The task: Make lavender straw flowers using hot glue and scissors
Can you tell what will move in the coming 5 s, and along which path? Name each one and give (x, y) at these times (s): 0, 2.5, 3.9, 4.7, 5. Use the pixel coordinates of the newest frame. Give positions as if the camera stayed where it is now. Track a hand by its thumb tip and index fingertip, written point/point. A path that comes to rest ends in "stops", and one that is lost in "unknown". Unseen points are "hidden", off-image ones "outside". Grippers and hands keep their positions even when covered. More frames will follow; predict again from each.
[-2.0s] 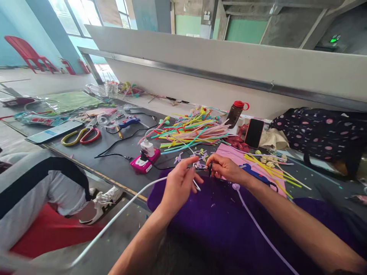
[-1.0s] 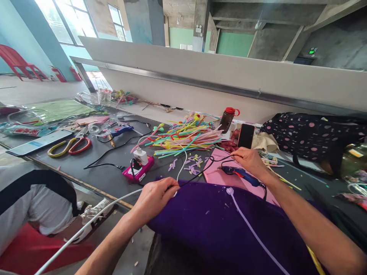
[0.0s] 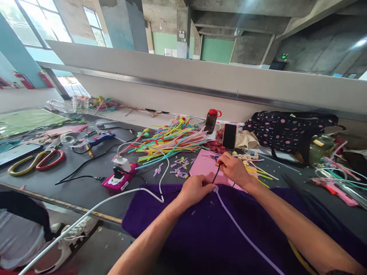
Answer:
lavender straw flower with long stem: (235, 222) (235, 222) (244, 228) (225, 198) (230, 204)
blue hot glue gun: hidden (320, 124) (226, 168) stops
black glue gun cord: (216, 174) (190, 176) (185, 175) (157, 181) (157, 181)
left hand: (214, 184)/(211, 186) (184, 170)/(186, 168) (174, 169)/(176, 165) (218, 177)/(217, 176) (221, 172)/(219, 176)
right hand: (220, 164)/(218, 164) (300, 147)/(291, 148) (236, 216)/(239, 223) (220, 181)/(222, 187) (224, 183)/(224, 188)

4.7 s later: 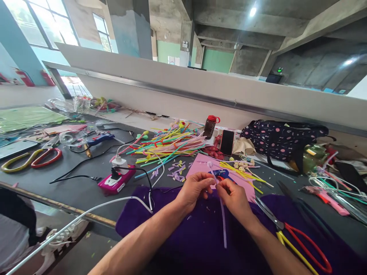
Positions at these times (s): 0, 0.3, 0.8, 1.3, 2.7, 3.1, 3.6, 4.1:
lavender straw flower with long stem: (221, 203) (228, 207) (221, 204) (211, 201) (214, 207) (215, 208) (216, 208) (218, 205)
left hand: (215, 181)/(214, 180) (218, 176)/(216, 181) (216, 177)/(213, 181) (218, 182)/(215, 188) (223, 190)/(219, 186) (221, 188)/(221, 179) (221, 189)/(222, 181) (224, 190)/(221, 187)
right hand: (217, 186)/(218, 192) (221, 188)/(221, 193) (217, 192)/(217, 195) (224, 191)/(223, 192) (221, 185)/(221, 189) (220, 187)/(220, 192) (220, 187)/(220, 191) (224, 185)/(225, 189)

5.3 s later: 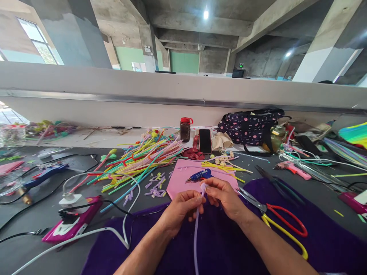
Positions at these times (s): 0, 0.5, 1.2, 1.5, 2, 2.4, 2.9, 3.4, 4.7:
lavender straw flower with long stem: (197, 222) (195, 223) (198, 221) (202, 220) (200, 223) (194, 227) (195, 230) (193, 234) (193, 228)
left hand: (202, 196)/(204, 203) (199, 195)/(198, 201) (198, 192)/(195, 199) (197, 192)/(194, 200) (197, 194)/(195, 197) (196, 195)/(195, 199) (199, 199)/(198, 200) stops
right hand: (206, 189)/(201, 187) (205, 187)/(201, 192) (194, 201)/(196, 205) (195, 203)/(197, 205) (195, 203)/(197, 207) (192, 208)/(196, 212) (195, 217)/(195, 219) (201, 204)/(200, 206) (209, 190)/(205, 189)

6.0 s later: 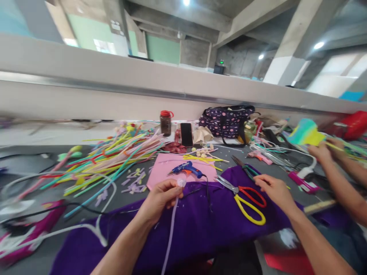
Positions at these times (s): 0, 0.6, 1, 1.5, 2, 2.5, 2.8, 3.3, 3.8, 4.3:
lavender straw flower with long stem: (173, 218) (168, 222) (170, 220) (170, 218) (172, 215) (175, 216) (174, 215) (172, 208) (175, 211) (160, 210)
green-handled needle-nose pliers: (248, 169) (246, 170) (245, 169) (263, 162) (214, 171) (228, 177) (227, 173) (186, 178) (185, 185) (200, 175)
left hand: (183, 187)/(179, 191) (179, 189)/(177, 194) (179, 188)/(178, 191) (180, 186)/(177, 191) (179, 185)/(178, 189) (183, 188)/(183, 190) (183, 186)/(182, 190) (174, 183)/(175, 184) (177, 182)/(177, 185) (162, 176)/(162, 180)
right hand: (257, 181)/(254, 180) (250, 179)/(251, 174) (249, 177)/(249, 174) (260, 172)/(257, 171) (218, 183)/(215, 185) (229, 187)/(227, 189) (228, 184)/(227, 185) (190, 194)/(201, 195) (192, 200)/(189, 194) (206, 189)/(206, 190)

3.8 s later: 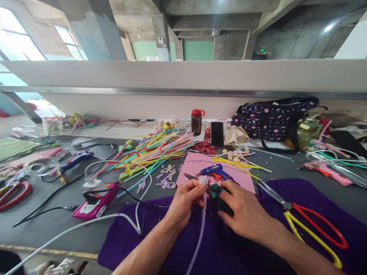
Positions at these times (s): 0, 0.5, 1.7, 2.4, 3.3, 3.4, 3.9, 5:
lavender straw flower with long stem: (203, 219) (188, 214) (181, 222) (181, 221) (185, 216) (195, 215) (189, 215) (180, 212)
green-handled needle-nose pliers: (214, 191) (235, 184) (229, 187) (229, 187) (227, 188) (228, 188) (230, 191) (229, 196)
left hand: (206, 186)/(207, 189) (191, 177)/(190, 181) (203, 185)/(202, 189) (195, 181)/(200, 187) (194, 181)/(195, 186) (195, 183)/(193, 188) (190, 178)/(189, 184) (191, 178)/(191, 180)
right hand: (223, 211)/(220, 202) (242, 203)/(242, 204) (235, 204)/(236, 208) (236, 205)/(237, 209) (234, 207)/(236, 210) (235, 207)/(236, 210) (240, 212)/(238, 213) (240, 216)/(238, 216)

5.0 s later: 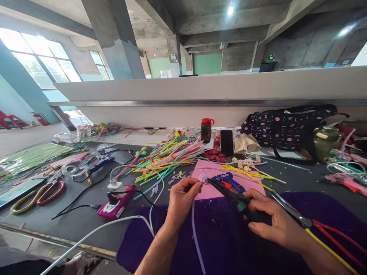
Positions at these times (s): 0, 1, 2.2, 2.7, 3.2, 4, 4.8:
left hand: (203, 183)/(202, 185) (200, 185)/(201, 188) (197, 181)/(197, 188) (198, 182)/(195, 188) (198, 184)/(198, 189) (199, 184)/(198, 191) (204, 188)/(203, 193)
right hand: (252, 224)/(250, 224) (253, 226)/(250, 226) (258, 230)/(263, 230) (254, 229)/(254, 229) (254, 231)/(254, 230) (252, 230)/(254, 230) (259, 229)/(266, 232)

